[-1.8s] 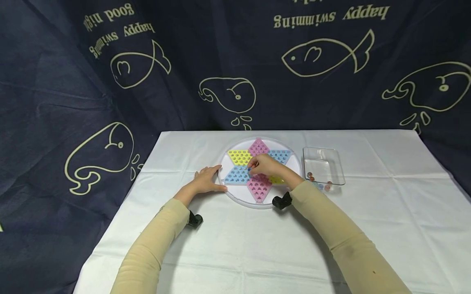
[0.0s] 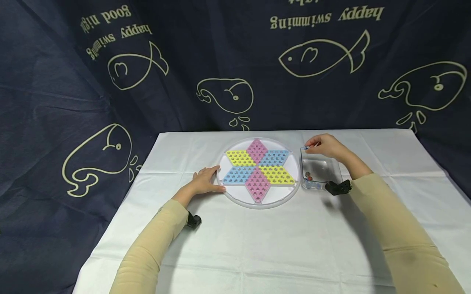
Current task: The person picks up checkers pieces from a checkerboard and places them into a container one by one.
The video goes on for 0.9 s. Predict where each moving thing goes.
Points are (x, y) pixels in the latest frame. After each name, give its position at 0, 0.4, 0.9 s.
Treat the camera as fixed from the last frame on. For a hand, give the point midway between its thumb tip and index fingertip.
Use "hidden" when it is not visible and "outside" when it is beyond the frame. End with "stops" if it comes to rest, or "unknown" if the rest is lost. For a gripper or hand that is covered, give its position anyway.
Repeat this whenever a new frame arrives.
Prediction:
blue marble: (306, 148) (316, 148) hidden
right hand: (310, 149) (320, 149) unknown

